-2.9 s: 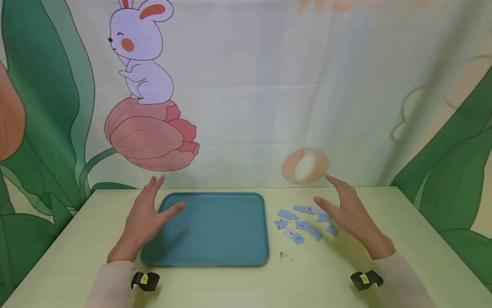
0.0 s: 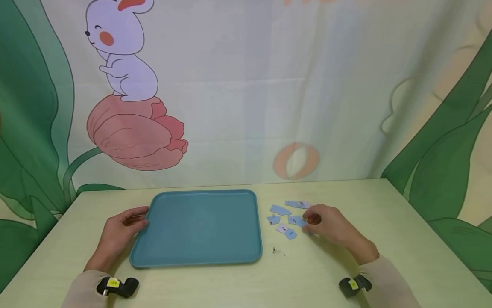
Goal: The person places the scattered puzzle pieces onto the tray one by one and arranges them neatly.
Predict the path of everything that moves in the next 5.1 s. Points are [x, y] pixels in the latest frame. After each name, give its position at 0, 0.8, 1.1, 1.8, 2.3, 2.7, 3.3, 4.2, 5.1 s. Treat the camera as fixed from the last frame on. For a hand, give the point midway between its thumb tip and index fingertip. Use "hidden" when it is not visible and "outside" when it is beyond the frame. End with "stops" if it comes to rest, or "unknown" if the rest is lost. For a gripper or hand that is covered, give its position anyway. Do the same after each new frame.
jagged light blue puzzle piece with a dark mark: [299, 222] [300, 223] [299, 224] [301, 220] [285, 209] [262, 204] [228, 205] [191, 212] [173, 211]
right hand: [299, 219] [300, 220] [300, 221] [299, 217] [284, 207] [265, 202] [233, 203] [199, 209] [183, 207]

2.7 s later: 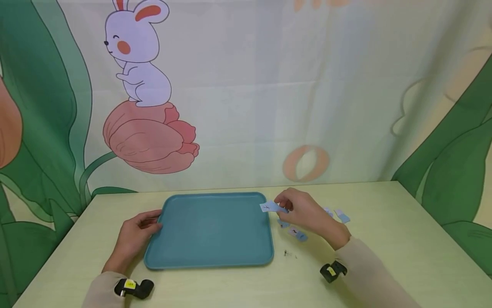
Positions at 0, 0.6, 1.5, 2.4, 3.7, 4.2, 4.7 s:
jagged light blue puzzle piece with a dark mark: [273, 207] [239, 208] [203, 215] [185, 213] [180, 206] stops
right hand: [275, 205] [244, 206] [210, 212] [194, 210] [191, 202] [189, 200] [188, 200]

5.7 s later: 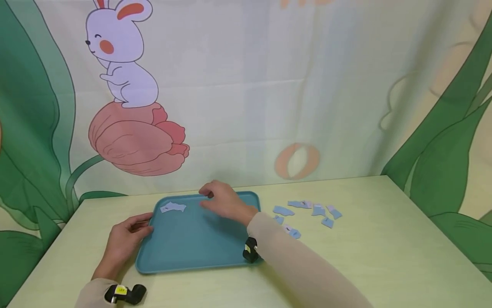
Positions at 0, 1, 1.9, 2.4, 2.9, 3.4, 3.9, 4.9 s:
right hand: [204, 194] [255, 192] [276, 194] [280, 200] [281, 204] stops

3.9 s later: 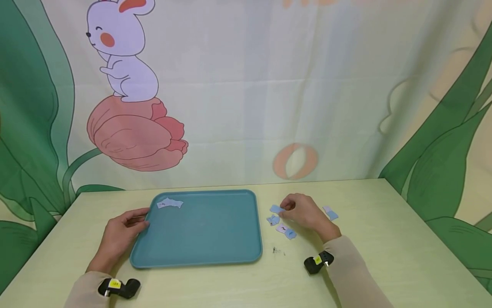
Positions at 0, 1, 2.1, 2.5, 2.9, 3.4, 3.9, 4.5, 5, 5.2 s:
plain light blue tapered puzzle piece: [278, 210] [280, 208] [257, 188] [242, 187] [229, 188] [211, 190] [203, 196] [199, 201] stops
right hand: [278, 206] [280, 204] [257, 186] [242, 185] [230, 185] [215, 188] [207, 193] [203, 196] stops

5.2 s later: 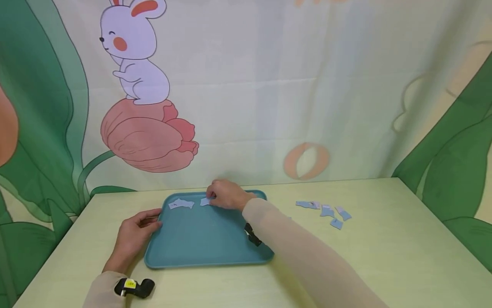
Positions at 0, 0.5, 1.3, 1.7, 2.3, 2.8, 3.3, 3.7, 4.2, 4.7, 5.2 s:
right hand: [211, 197] [210, 197] [216, 193] [230, 190] [261, 186] [283, 187] [296, 189] [300, 192] [304, 199] stops

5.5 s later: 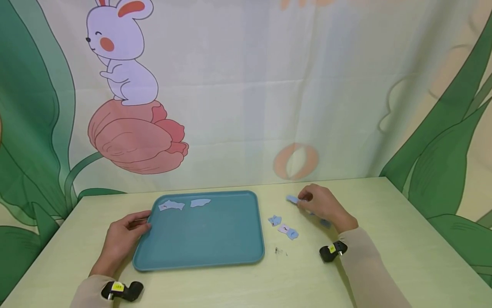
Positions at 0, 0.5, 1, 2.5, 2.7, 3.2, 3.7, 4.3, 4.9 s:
long blue and pink puzzle piece: [294, 200] [292, 198] [277, 199] [236, 194] [233, 195] [228, 197] [224, 199] stops
right hand: [294, 197] [291, 195] [278, 196] [239, 191] [237, 193] [233, 194] [229, 196] stops

